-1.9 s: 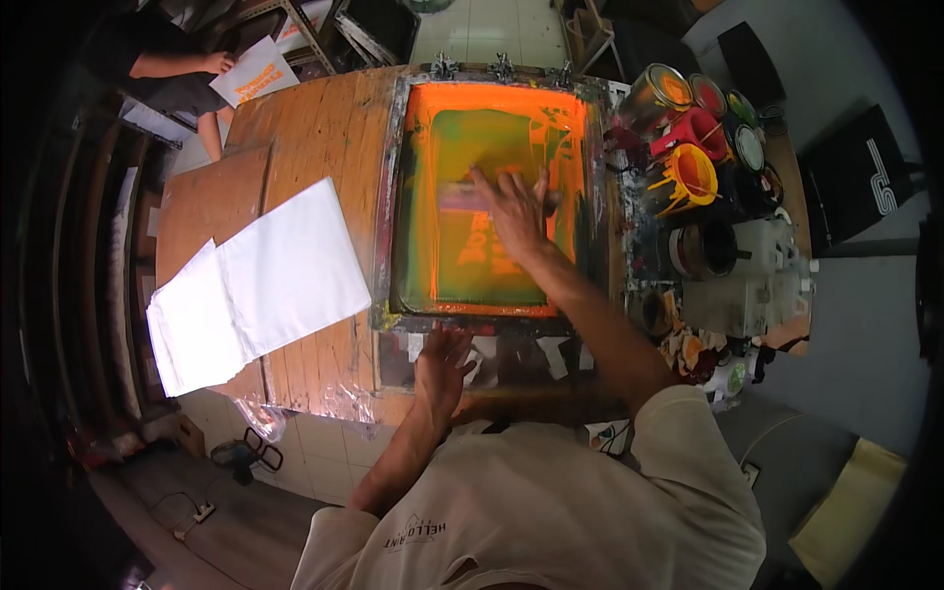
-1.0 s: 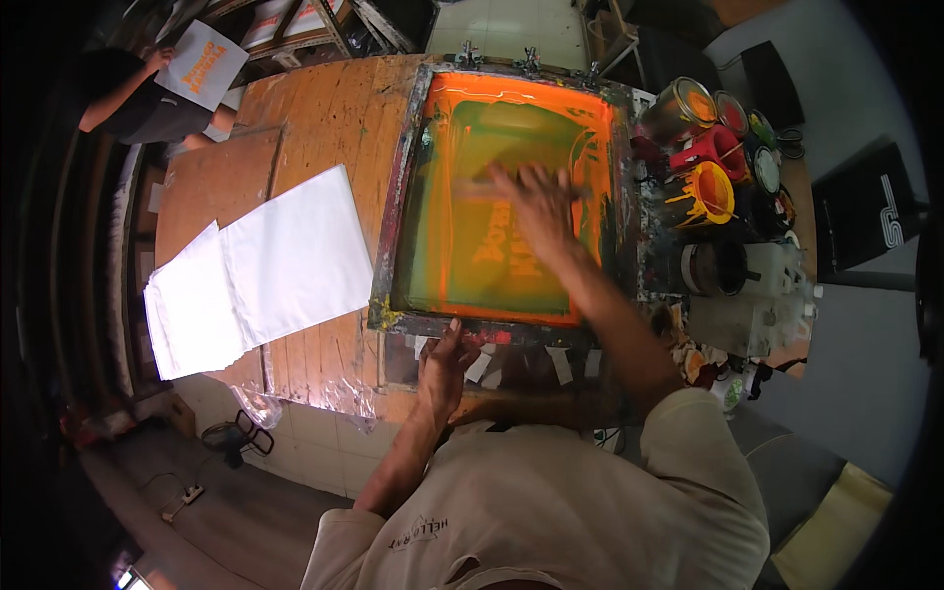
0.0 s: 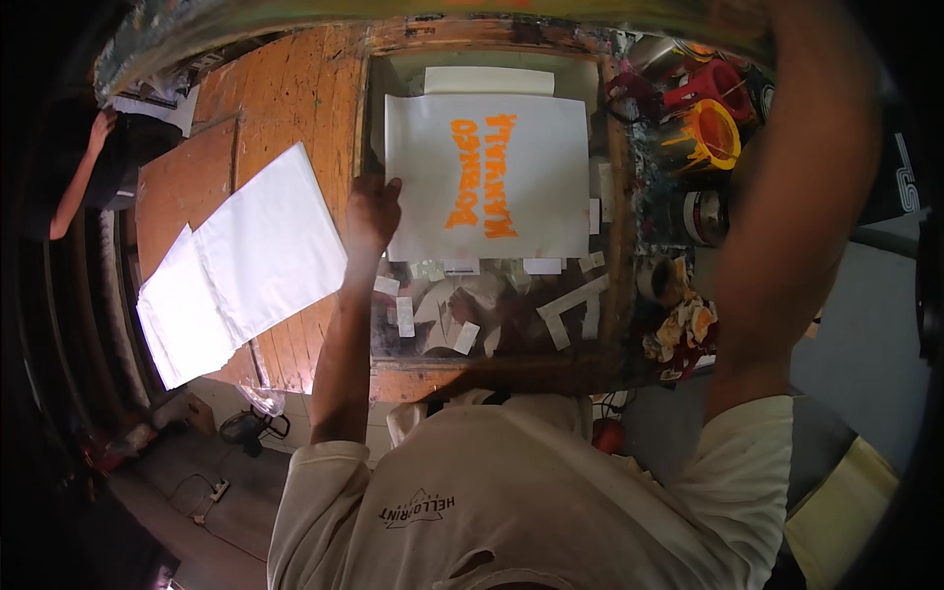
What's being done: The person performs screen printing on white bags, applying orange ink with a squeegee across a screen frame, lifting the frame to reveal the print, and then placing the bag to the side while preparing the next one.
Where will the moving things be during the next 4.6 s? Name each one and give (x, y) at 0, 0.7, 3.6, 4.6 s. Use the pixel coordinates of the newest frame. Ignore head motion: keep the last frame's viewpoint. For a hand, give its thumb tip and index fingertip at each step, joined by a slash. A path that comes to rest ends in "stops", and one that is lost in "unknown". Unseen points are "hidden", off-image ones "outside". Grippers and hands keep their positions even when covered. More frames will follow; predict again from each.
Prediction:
screen printing frame with orange ink: (428, 18) outside hidden (478, 156)
white bag: (487, 177) (62, 157) stops
white bag: (270, 243) (270, 248) (487, 174) hidden
left hand: (391, 180)/(376, 183) (344, 264)/(338, 266) (515, 270)/(501, 230) (424, 293)/(445, 290)

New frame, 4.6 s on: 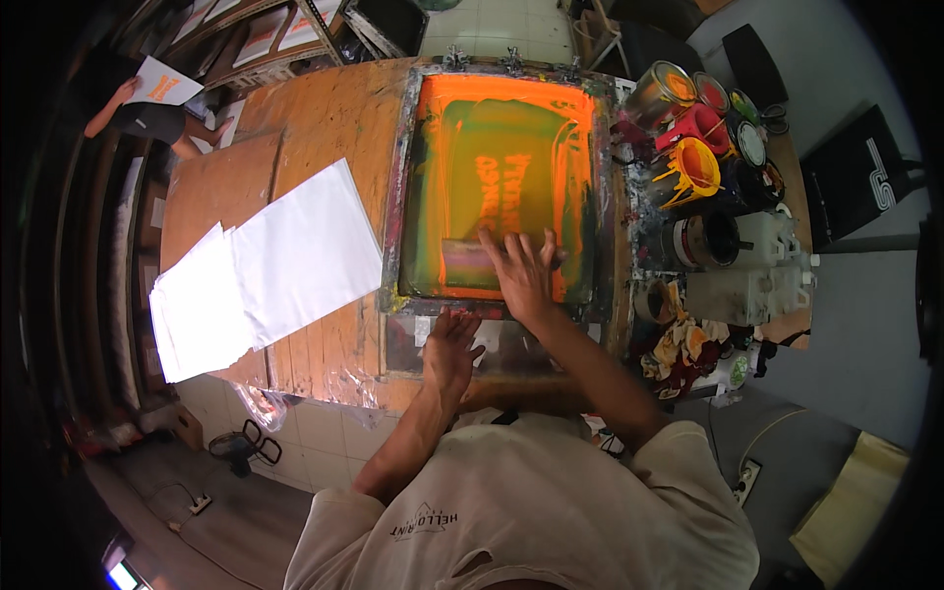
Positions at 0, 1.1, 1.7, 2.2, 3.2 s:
wooden squeegee: (501, 254) (507, 114) (520, 237) (523, 145) outside
screen printing frame with orange ink: (499, 192) (495, 186) (505, 165) (469, 46) (481, 28)
white bag: hidden hidden hidden (509, 201) (277, 191)
white bag: (304, 255) (304, 255) (304, 255) (304, 255) (312, 278)
left hand: (442, 310)/(459, 314) (450, 318)/(462, 324) (439, 285)/(456, 274) (419, 216)/(406, 218) (376, 272)/(375, 273)
right hand: (506, 257)/(486, 227) (513, 120)/(491, 100) (490, 256)/(501, 195) outside/(548, 12) outside

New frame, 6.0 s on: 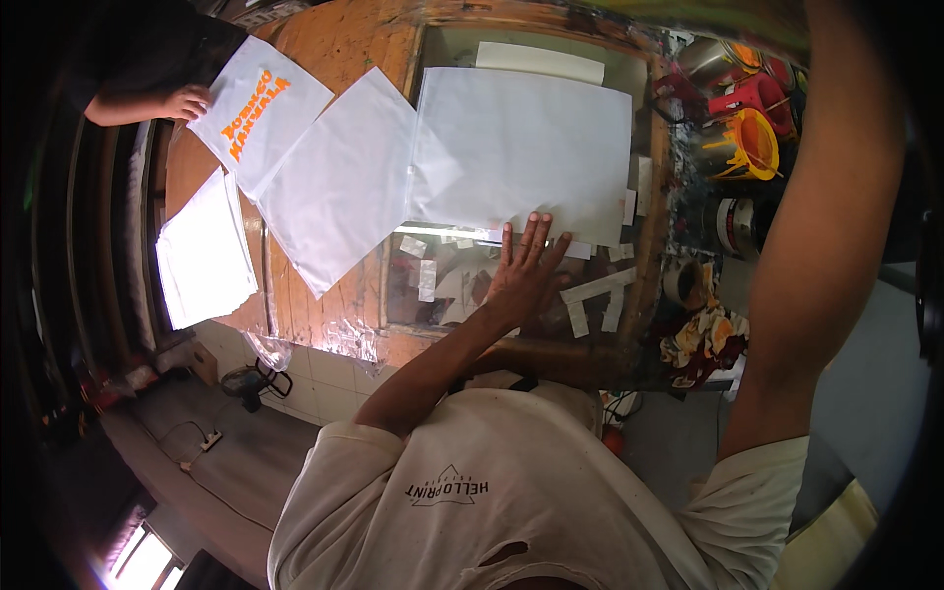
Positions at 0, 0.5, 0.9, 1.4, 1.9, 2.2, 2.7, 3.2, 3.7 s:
wooden squeegee: hidden hidden hidden (536, 218) (518, 229) (531, 124) (555, 36) (521, 242) outside
screen printing frame with orange ink: hidden hidden hidden (526, 132) (524, 134) (528, 127) (528, 131) (518, 125) (492, 84)
white bag: (519, 155) (515, 155) (511, 156) hidden hidden hidden hidden hidden (486, 186)

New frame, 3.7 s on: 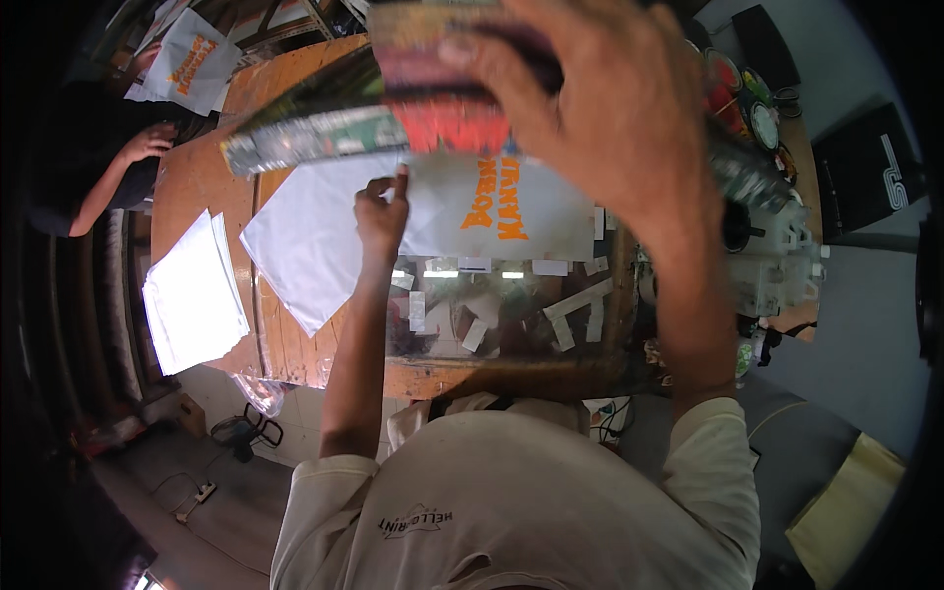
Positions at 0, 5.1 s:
white bag: (497, 199) (140, 91)
white bag: (307, 239) (508, 184)
left hand: (406, 183)/(395, 187) (547, 302)/(543, 258)

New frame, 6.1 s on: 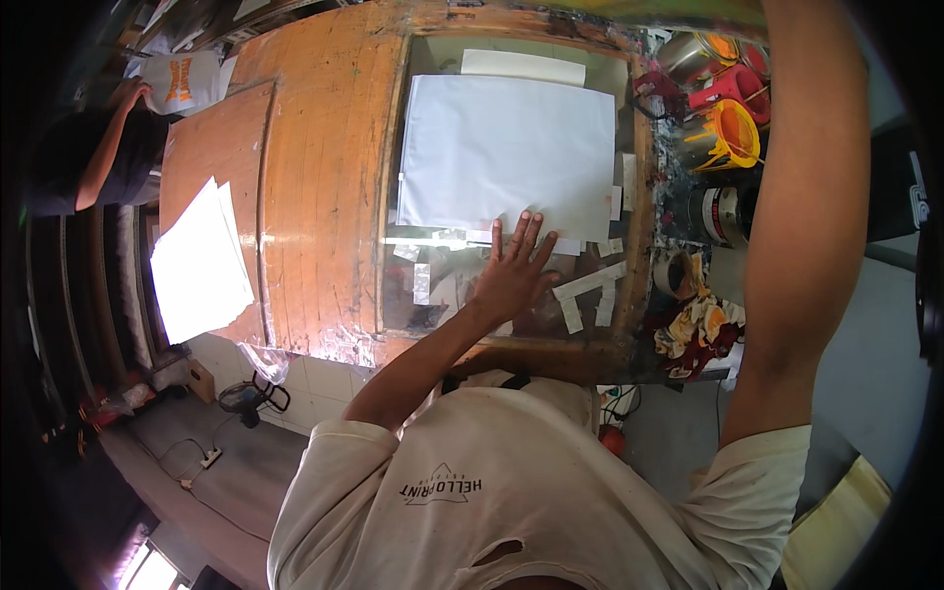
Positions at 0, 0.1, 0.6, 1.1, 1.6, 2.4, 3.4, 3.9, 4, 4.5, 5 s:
wooden squeegee: hidden hidden (516, 220) (514, 195) (523, 52) (520, 236) outside outside outside outside outside
screen printing frame with orange ink: hidden hidden (515, 138) (511, 135) (510, 135) (500, 134) (515, 29) outside outside outside outside
white bag: (507, 156) (503, 157) hidden hidden hidden hidden (381, 126) (181, 209) stops
left hand: (555, 277)/(554, 232) (555, 273)/(553, 230) (434, 264)/(462, 260) (440, 264)/(466, 268) (437, 267)/(463, 278) (440, 262)/(460, 266) (292, 162)/(285, 163) (268, 274)/(268, 273) (249, 278)/(245, 277) (234, 276)/(217, 280) (259, 276)/(259, 310)

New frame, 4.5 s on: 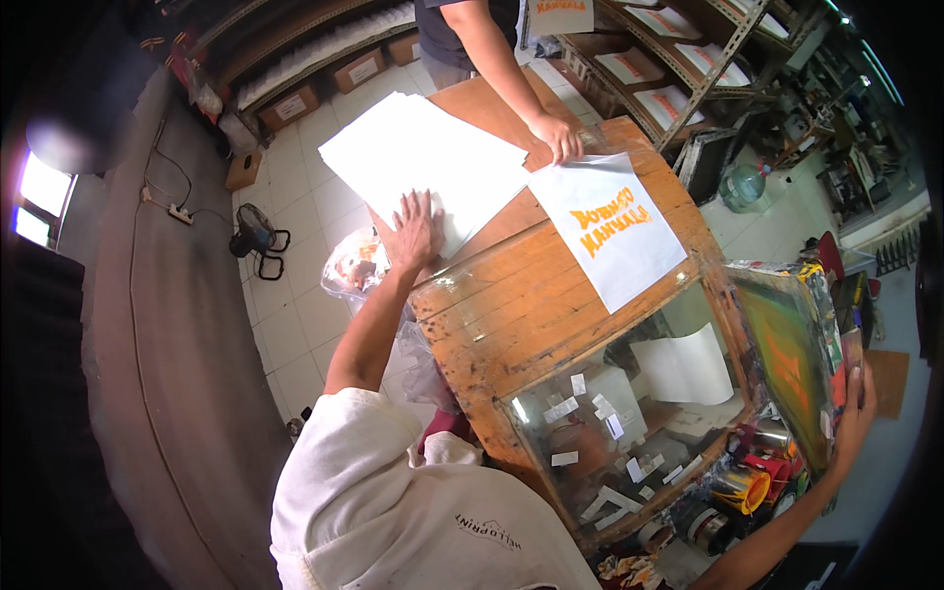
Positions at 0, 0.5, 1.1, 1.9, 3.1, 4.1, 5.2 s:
wooden squeegee: (853, 369) (849, 371) (836, 362) (838, 361) (840, 378) (826, 409) hidden
screen printing frame with orange ink: (785, 361) (784, 365) (777, 358) (783, 353) (777, 362) (767, 350) (761, 339)
bunch of white bags: (423, 170) (429, 175) (427, 164) (479, 214) (524, 252) (559, 239) (559, 239)
left hand: (443, 214)/(424, 191) (447, 237)/(407, 246) (449, 217)/(437, 228) (464, 259)/(464, 257) (450, 228)/(425, 193) (468, 166)/(447, 153) (469, 153)/(441, 132)
right hand: (859, 372)/(861, 362) (853, 374)/(856, 365) (843, 367)/(845, 356) (846, 360)/(848, 349) (845, 381)/(847, 370) (834, 412)/(842, 399) (839, 435)/(848, 418)

